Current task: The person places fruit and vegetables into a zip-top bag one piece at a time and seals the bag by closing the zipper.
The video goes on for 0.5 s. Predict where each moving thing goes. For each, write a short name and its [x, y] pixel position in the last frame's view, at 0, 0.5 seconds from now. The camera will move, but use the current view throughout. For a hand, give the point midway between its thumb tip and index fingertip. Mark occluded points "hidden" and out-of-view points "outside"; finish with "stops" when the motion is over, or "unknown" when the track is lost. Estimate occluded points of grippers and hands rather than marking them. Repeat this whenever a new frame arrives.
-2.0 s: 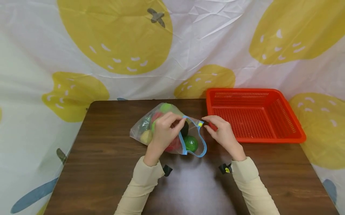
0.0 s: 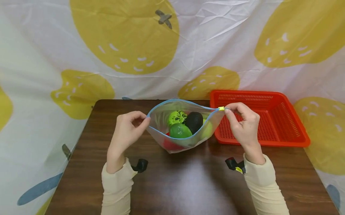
clear zip-top bag of fruit and vegetables: [183, 127] [189, 138]
left hand: [148, 120] [146, 109]
right hand: [219, 109] [229, 113]

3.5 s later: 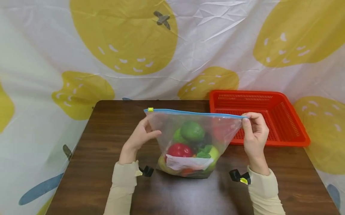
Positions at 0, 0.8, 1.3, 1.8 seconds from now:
clear zip-top bag of fruit and vegetables: [191, 142] [189, 139] [181, 150] [177, 157]
left hand: [161, 120] [169, 133] [159, 137] [157, 140]
right hand: [235, 117] [206, 139] [200, 141] [195, 140]

